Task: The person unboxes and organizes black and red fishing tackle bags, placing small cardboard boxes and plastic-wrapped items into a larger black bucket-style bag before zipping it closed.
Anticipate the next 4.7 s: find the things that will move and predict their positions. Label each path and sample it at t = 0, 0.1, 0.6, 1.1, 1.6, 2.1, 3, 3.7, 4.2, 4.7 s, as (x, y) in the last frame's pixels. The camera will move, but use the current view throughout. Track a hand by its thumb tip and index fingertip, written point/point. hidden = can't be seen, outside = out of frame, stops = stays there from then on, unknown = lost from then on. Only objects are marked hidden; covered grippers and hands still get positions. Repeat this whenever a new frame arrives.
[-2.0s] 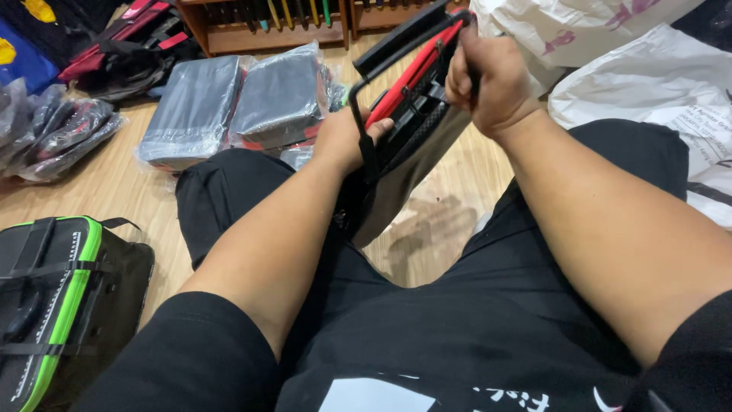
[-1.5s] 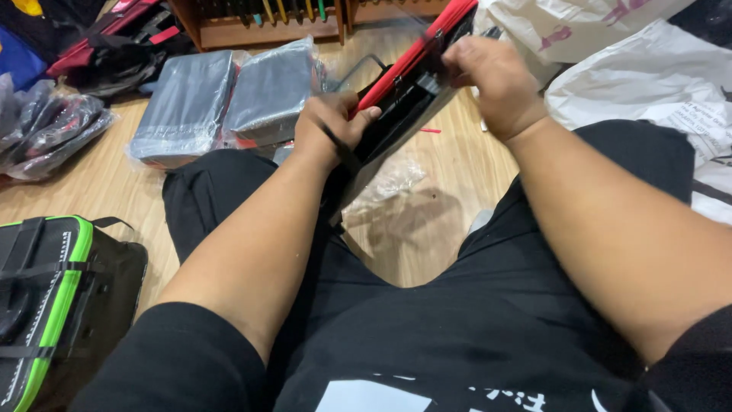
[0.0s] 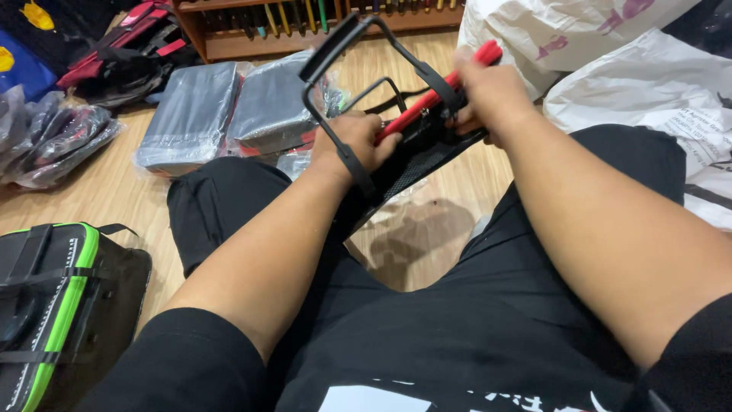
black tackle bag with red trim: (417, 143) (422, 144) (434, 130) (415, 110) (411, 110) (444, 96) (444, 52) (413, 117) (397, 172) (409, 150)
left hand: (391, 138)/(371, 139) (394, 141)/(376, 138) (428, 178)/(412, 182) (414, 156)/(399, 164) (420, 131)/(413, 138) (353, 152)/(348, 159) (294, 64)/(290, 62) (338, 114)/(321, 119) (332, 147)/(323, 147) (320, 132)/(317, 144)
right hand: (463, 53)/(458, 92) (450, 88)/(450, 108) (436, 90)/(437, 101) (421, 101)/(424, 110) (416, 95)/(427, 106) (492, 46)/(493, 48) (563, 1)/(580, 29) (473, 64)/(483, 81) (447, 134)/(459, 144) (509, 89)/(514, 102)

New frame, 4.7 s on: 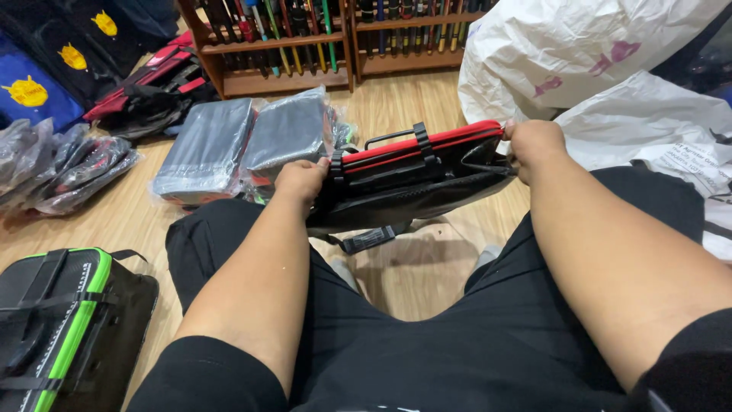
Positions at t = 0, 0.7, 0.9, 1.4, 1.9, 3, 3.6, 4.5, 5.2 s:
black tackle bag with red trim: (412, 181) (434, 223) (437, 231) (446, 235) (419, 237) (416, 211) (398, 225) (433, 170) (421, 144)
left hand: (326, 163)/(323, 174) (402, 192)/(398, 189) (409, 209)/(403, 207) (393, 248)/(395, 243) (401, 184)/(401, 182) (395, 162)/(372, 171) (378, 147)/(366, 170) (347, 150)/(341, 148) (432, 171)/(417, 176)
right hand: (508, 125)/(513, 137) (409, 176)/(409, 173) (429, 163)/(433, 166) (464, 146)/(469, 154) (421, 158)/(427, 167) (430, 132)/(445, 145) (355, 210)/(369, 141) (508, 120)/(506, 115) (472, 122)/(470, 110)

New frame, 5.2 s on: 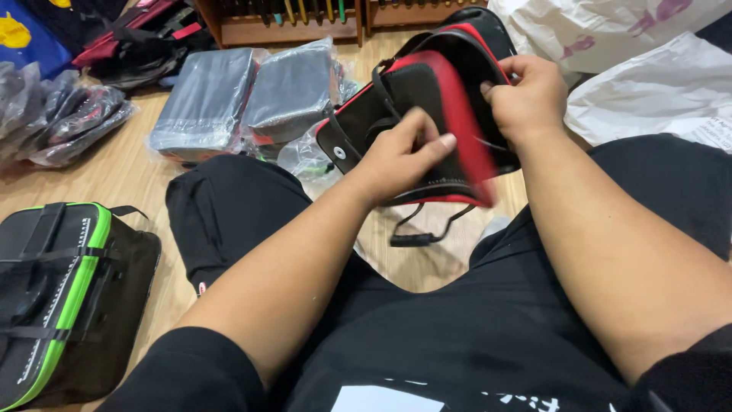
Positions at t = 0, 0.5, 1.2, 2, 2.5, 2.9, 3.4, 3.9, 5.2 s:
black tackle bag with red trim: (435, 114) (450, 109) (438, 119) (458, 85) (429, 101) (438, 107) (485, 97) (441, 96) (427, 132)
left hand: (446, 145)/(429, 150) (371, 120)/(325, 96) (360, 111)/(347, 125) (301, 129)/(308, 118) (309, 113)/(302, 121) (458, 228)/(438, 131) (247, 109)/(245, 116) (336, 126)/(313, 133) (311, 136)/(306, 131)
right hand: (492, 92)/(491, 79) (509, 77)/(507, 62) (500, 78)/(502, 68) (604, 33)/(622, 30) (566, 56)/(572, 51) (518, 97)/(532, 80) (578, 75)/(591, 84) (570, 72)/(561, 80) (546, 106)/(540, 58)

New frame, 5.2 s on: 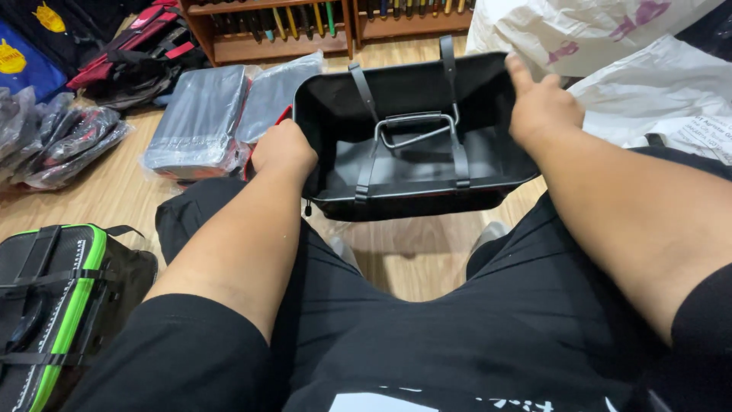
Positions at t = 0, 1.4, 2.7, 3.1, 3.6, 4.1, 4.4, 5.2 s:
black tackle bag with red trim: (412, 137) (413, 233) (411, 247) (418, 268) (422, 265) (418, 264) (412, 269) (397, 239)
clear plastic wrapper: (352, 171) (352, 171) (352, 171) (352, 171) (352, 171) (360, 165) (375, 125) (380, 180)
left hand: (297, 147)/(292, 142) (348, 215)/(345, 206) (384, 289)/(380, 294) (389, 317)/(384, 321) (393, 312)/(392, 316) (389, 310)/(388, 311) (376, 307)/(377, 305) (368, 298)/(385, 286)
right hand: (526, 107)/(517, 61) (491, 208)/(494, 205) (461, 208)/(472, 210) (412, 201)/(413, 184) (399, 223)/(382, 214) (402, 159)/(396, 144) (441, 108)/(421, 98) (397, 199)/(394, 197)

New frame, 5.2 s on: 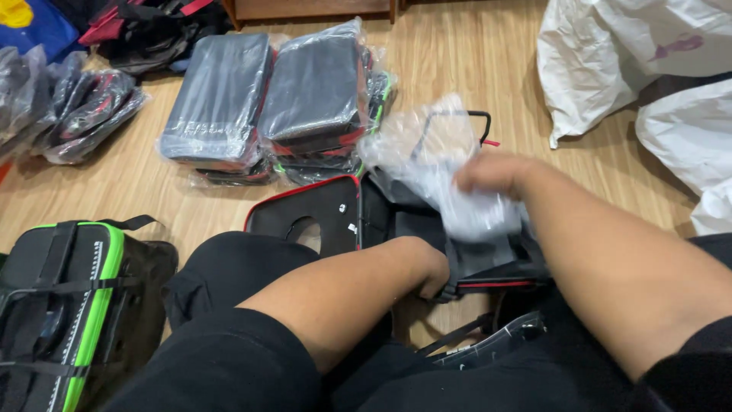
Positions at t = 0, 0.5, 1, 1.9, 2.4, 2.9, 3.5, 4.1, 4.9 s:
black tackle bag with red trim: (452, 235) (462, 233) (472, 230) (464, 229) (474, 232) (463, 228) (479, 214) (412, 187) (92, 228)
clear plastic wrapper: (446, 172) (457, 192) (461, 161) (502, 213) (499, 233) (508, 228) (511, 215) (453, 185) (180, 189)
left hand: (416, 302)/(433, 286) (417, 312)/(453, 274) (432, 302)/(473, 279) (431, 306)/(460, 279) (461, 291)/(481, 280) (428, 296)/(471, 279) (439, 294)/(481, 277) (383, 283)/(413, 274) (46, 411)/(69, 384)
right hand: (460, 192)/(454, 187) (483, 236)/(480, 229) (489, 201)/(495, 206) (454, 222)/(461, 219) (491, 210)/(503, 206) (521, 193)/(531, 184) (581, 173)/(589, 169) (520, 134)/(519, 127) (215, 88)/(221, 59)

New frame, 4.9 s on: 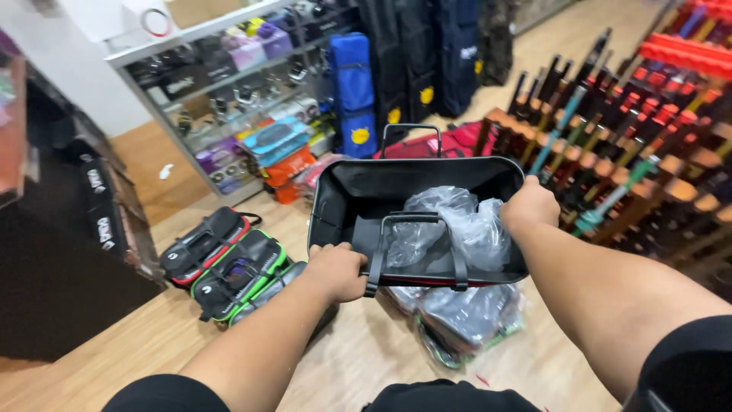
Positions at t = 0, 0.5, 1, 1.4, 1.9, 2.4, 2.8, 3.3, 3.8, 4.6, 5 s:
black tackle bag with red trim: (417, 223) (338, 174) (295, 131) (274, 85) (266, 59) (252, 47) (255, 66) (240, 67) (256, 106) (265, 123) (265, 121)
clear plastic wrapper: (448, 229) (373, 176) (326, 133) (292, 87) (277, 61) (263, 47) (269, 71) (252, 76) (268, 115) (274, 129) (272, 127)
left hand: (363, 279)/(362, 273) (301, 240)/(293, 236) (278, 166)/(268, 176) (248, 117)/(245, 89) (252, 109)/(251, 112) (227, 98)/(225, 111) (209, 106)/(205, 115) (195, 103)/(189, 106) (212, 132)/(209, 134) (226, 152)/(227, 158) (232, 147)/(228, 154)
right hand: (514, 207)/(526, 193) (423, 138)/(427, 126) (357, 88)/(357, 83) (325, 52)/(318, 48) (280, 28)/(278, 22) (267, 1)/outside (300, 29)/(294, 18) (282, 36)/(266, 19) (293, 80)/(289, 79) (298, 103)/(295, 94) (291, 108)/(288, 110)

